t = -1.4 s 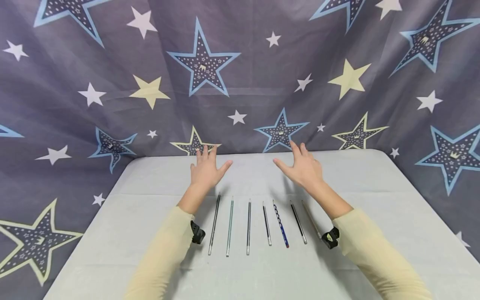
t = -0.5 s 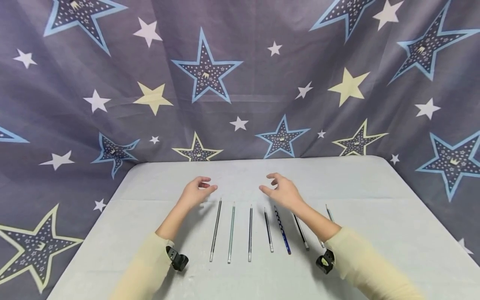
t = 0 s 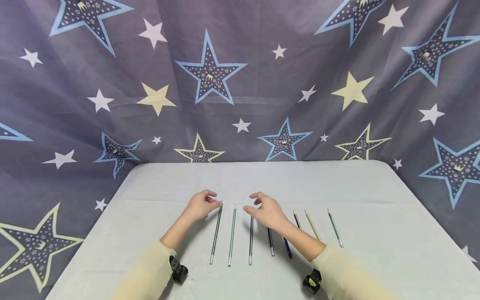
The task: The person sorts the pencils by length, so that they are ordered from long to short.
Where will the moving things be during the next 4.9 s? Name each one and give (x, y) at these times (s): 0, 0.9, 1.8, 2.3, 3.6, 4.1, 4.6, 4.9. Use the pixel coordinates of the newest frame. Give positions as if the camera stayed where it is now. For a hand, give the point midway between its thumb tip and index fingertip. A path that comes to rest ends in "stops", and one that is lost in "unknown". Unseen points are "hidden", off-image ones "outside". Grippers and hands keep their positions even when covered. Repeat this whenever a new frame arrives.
black and silver striped pencil: (217, 233) (217, 233) (216, 233) (216, 233) (213, 232) (213, 230) (219, 228) (224, 226)
teal green striped pencil: (233, 237) (233, 237) (232, 237) (233, 237) (238, 236) (239, 233) (246, 228) (253, 224)
left hand: (214, 198) (219, 205) (218, 206) (218, 208) (215, 207) (215, 203) (218, 200) (221, 197)
right hand: (243, 201) (228, 214) (226, 219) (225, 220) (228, 221) (229, 222) (237, 216) (243, 212)

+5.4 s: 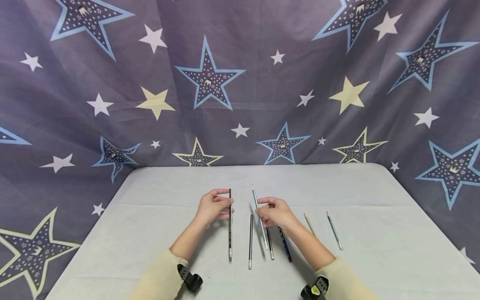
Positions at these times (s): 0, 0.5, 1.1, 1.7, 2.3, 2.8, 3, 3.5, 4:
black and silver striped pencil: (230, 223) (238, 217) (243, 216) (237, 202) (234, 191) (230, 192) (228, 193) (222, 197) (220, 202)
left hand: (227, 195) (234, 190) (239, 190) (232, 178) (229, 171) (227, 171) (226, 173) (221, 176) (219, 182)

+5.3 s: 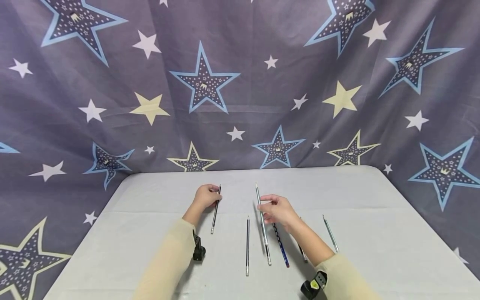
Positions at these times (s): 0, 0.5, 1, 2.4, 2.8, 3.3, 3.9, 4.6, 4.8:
teal green striped pencil: (262, 214) (255, 211) (244, 207) (222, 209) stops
right hand: (253, 202) (249, 198) (241, 196) (222, 198) stops

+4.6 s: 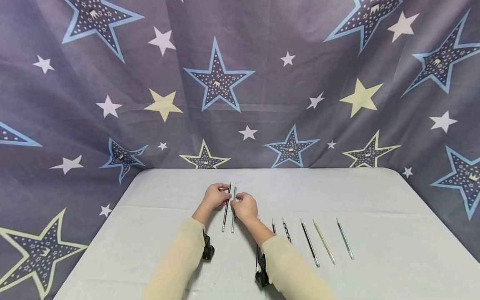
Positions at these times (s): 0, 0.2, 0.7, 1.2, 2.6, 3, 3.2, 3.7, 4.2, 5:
teal green striped pencil: (234, 208) (234, 209) (235, 208) (235, 208) (246, 210) stops
blue patterned pencil: (287, 232) (287, 232) (287, 232) (287, 232) (287, 232) (287, 232) (287, 232) (287, 232) (306, 251) (305, 250)
left hand: (226, 191) (226, 191) (226, 191) (226, 191) (242, 197) (251, 207) (255, 215) (258, 225) stops
right hand: (229, 197) (230, 197) (230, 197) (230, 197) (256, 196) (267, 207) (273, 213) (278, 223) (280, 225) (279, 227)

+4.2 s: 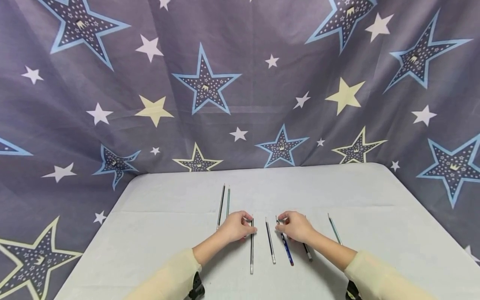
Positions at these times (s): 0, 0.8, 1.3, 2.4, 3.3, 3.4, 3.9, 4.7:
dark striped pencil with white eraser: (252, 245) (250, 244) (248, 243) (248, 240) (251, 233) (252, 232) (253, 229) (246, 225)
blue patterned pencil: (285, 242) (285, 241) (284, 240) (282, 234) (274, 227) stops
left hand: (250, 224) (249, 225) (247, 224) (247, 221) (248, 211) (249, 210) (249, 209) (243, 205)
right hand: (272, 223) (272, 225) (272, 225) (270, 221) (267, 215) stops

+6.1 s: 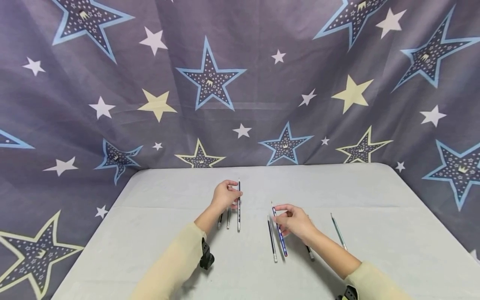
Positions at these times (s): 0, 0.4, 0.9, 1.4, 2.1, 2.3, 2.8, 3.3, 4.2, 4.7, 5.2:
blue patterned pencil: (279, 230) (279, 231) (279, 232) (279, 232) (280, 226) (280, 224) (278, 221) (274, 215) (263, 210) (257, 208) (254, 207)
right hand: (268, 213) (267, 213) (268, 214) (267, 215) (269, 210) (269, 209) (268, 205) (264, 200) (254, 196) (250, 195) (247, 195)

